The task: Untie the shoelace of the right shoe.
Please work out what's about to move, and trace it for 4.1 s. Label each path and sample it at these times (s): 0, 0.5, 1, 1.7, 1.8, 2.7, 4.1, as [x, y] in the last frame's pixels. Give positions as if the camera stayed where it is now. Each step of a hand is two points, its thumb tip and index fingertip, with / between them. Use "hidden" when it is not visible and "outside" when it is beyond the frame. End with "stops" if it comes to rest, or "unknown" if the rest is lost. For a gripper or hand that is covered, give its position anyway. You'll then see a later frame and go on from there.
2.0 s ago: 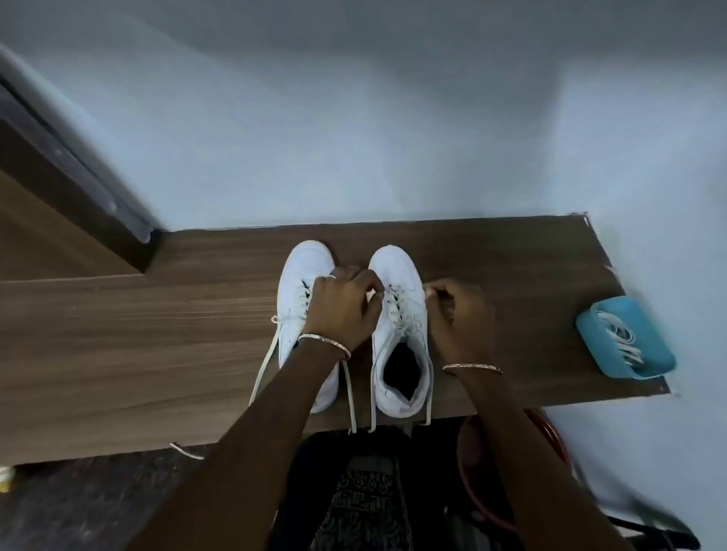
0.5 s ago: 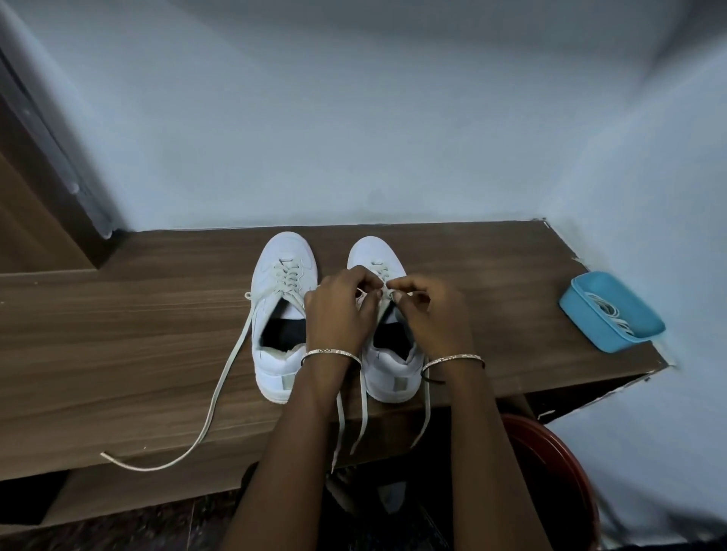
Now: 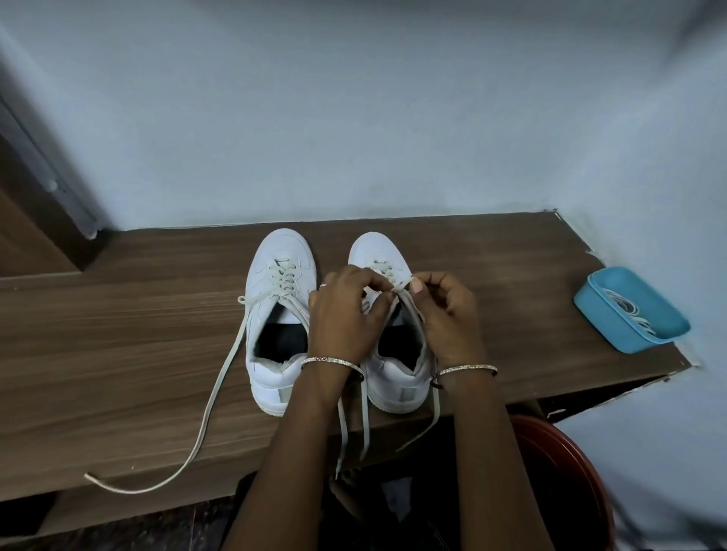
left hand: [391, 292]/[391, 289] [382, 283]/[381, 272] [332, 240]/[327, 239] [255, 224]/[246, 217] [325, 228]/[331, 221] [389, 287]/[393, 282] [339, 268]/[328, 279]
right hand: [413, 285]/[411, 282] [417, 293]/[424, 265] [483, 277]/[495, 269] [502, 287]/[502, 270] [462, 272]/[455, 271] [399, 301]/[409, 296] [412, 299]/[420, 306]

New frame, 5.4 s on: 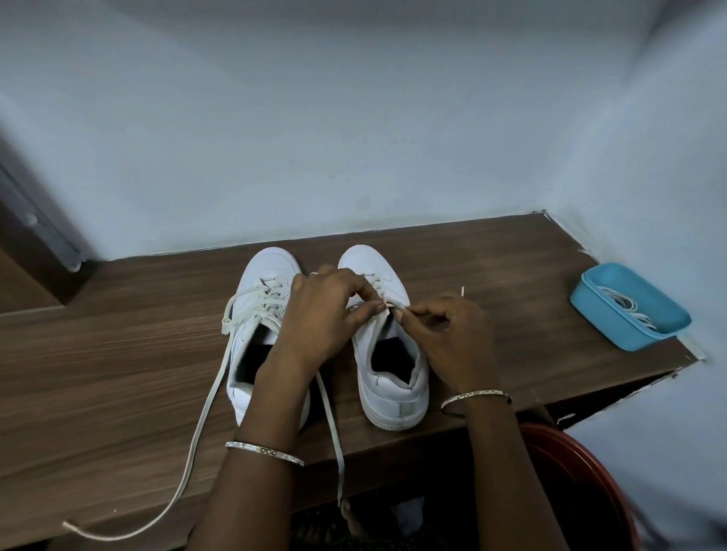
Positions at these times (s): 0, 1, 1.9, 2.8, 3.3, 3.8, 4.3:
left hand: [385, 302]/[377, 302] [391, 303]/[382, 298] [334, 275]/[328, 283] [378, 299]/[375, 297] [268, 266]/[264, 272] [388, 325]/[360, 321] [367, 321]/[354, 329]
right hand: [398, 309]/[403, 309] [394, 314]/[404, 312] [396, 311]/[407, 315] [395, 311]/[405, 314] [396, 312]/[403, 306] [385, 308]/[379, 296] [388, 295]/[393, 296]

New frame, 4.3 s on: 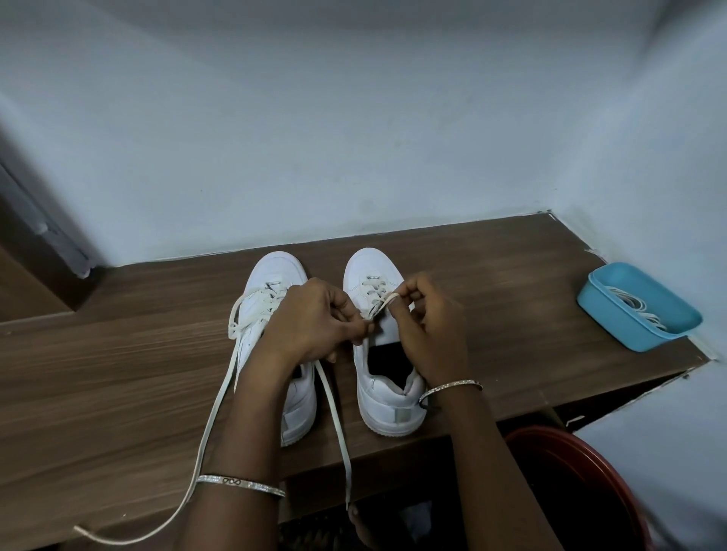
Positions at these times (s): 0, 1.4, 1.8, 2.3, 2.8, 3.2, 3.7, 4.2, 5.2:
left hand: [373, 324]/[360, 332] [373, 326]/[360, 335] [375, 326]/[360, 335] [375, 326]/[360, 336] [377, 326]/[363, 334] [372, 326]/[362, 334] [380, 323]/[360, 330] [374, 295]/[378, 289] [383, 299]/[375, 305]
right hand: [394, 297]/[398, 299] [416, 280]/[420, 283] [430, 291]/[436, 268] [394, 296]/[398, 296] [450, 288]/[462, 272] [381, 307]/[384, 307] [458, 288]/[461, 288] [388, 314]/[398, 306] [404, 307]/[409, 310]

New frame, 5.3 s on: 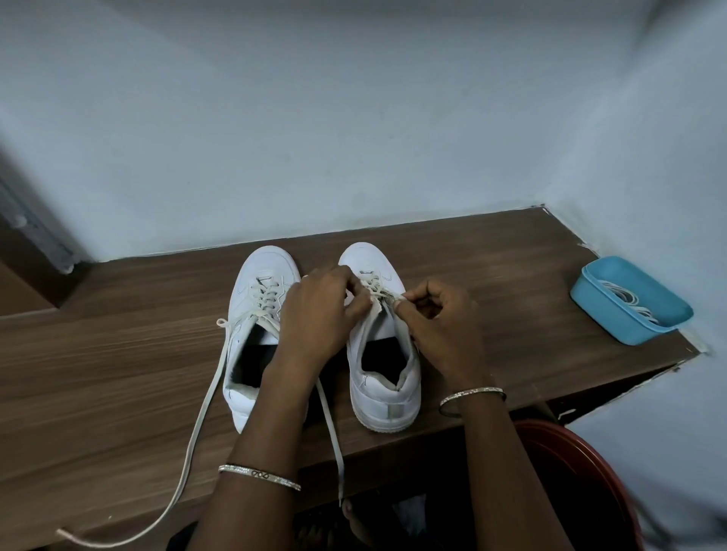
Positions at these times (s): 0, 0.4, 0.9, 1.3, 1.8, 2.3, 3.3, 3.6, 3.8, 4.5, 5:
white shoelace: [376, 290] [365, 291] [360, 290] [377, 289] [361, 289] [376, 288] [369, 289] [366, 289] [370, 291] [369, 288] [365, 294]
left hand: [365, 288]/[355, 298] [349, 267]/[348, 278] [293, 267]/[291, 275] [371, 286]/[370, 283] [277, 272]/[276, 284] [372, 292]/[368, 288] [381, 316]/[360, 313] [357, 316]/[348, 322] stops
right hand: [397, 301]/[402, 304] [397, 302]/[402, 304] [397, 302]/[402, 305] [396, 302]/[403, 305] [398, 303]/[402, 305] [397, 303]/[402, 306] [381, 313]/[372, 291] [377, 293]/[377, 294] [396, 281]/[398, 285] [387, 284]/[387, 285] [379, 305]/[375, 287]

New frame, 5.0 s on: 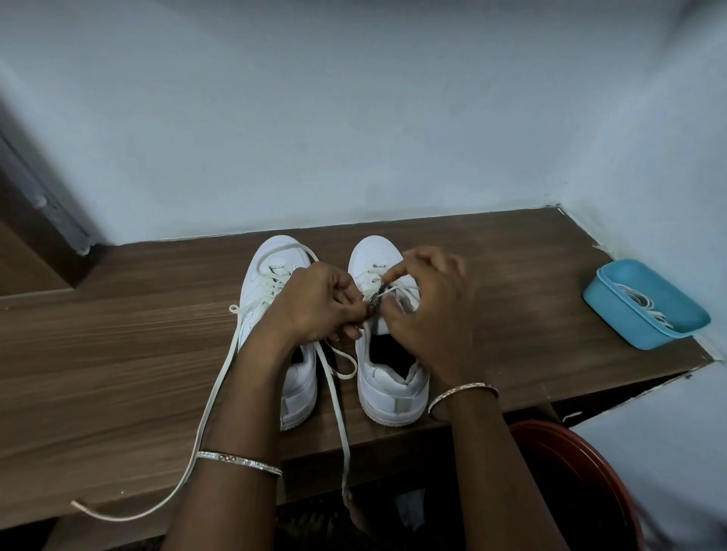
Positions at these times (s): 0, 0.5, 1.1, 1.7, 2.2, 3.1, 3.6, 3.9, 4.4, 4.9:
left hand: [368, 308]/[359, 315] [374, 307]/[361, 315] [372, 307]/[359, 315] [372, 309]/[360, 313] [373, 309]/[359, 314] [378, 271]/[385, 269] [368, 271]/[361, 274] [355, 260]/[360, 263] [341, 270]/[344, 273] [378, 277]/[372, 276]
right hand: [391, 298]/[388, 280] [447, 259]/[447, 260] [387, 296]/[385, 291] [489, 283]/[487, 274] [385, 294]/[385, 292] [389, 296]/[403, 286] [407, 295]/[412, 298] stops

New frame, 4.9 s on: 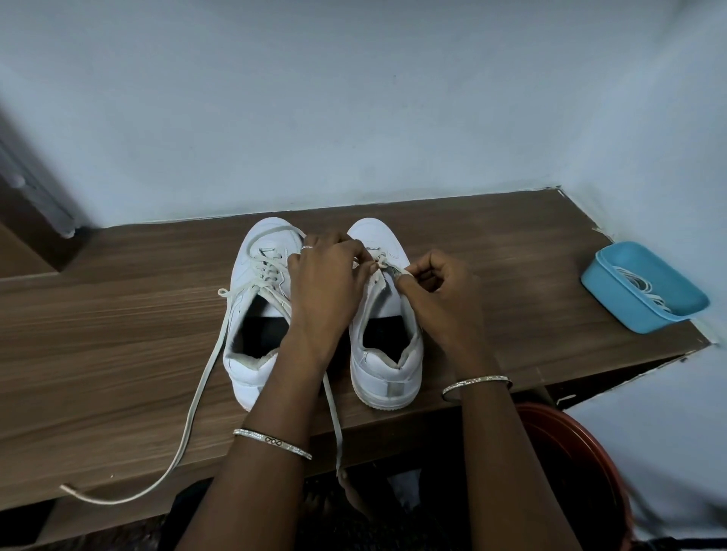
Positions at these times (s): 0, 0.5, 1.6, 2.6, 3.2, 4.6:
left hand: [371, 259]/[366, 259] [308, 232]/[304, 234] [297, 240]/[290, 249] [281, 248]/[271, 255] [354, 257]/[353, 259] [364, 289]/[354, 295]
right hand: [401, 276]/[406, 280] [401, 276]/[406, 279] [401, 276]/[407, 280] [400, 276]/[406, 280] [401, 276]/[406, 280] [381, 271]/[376, 261]

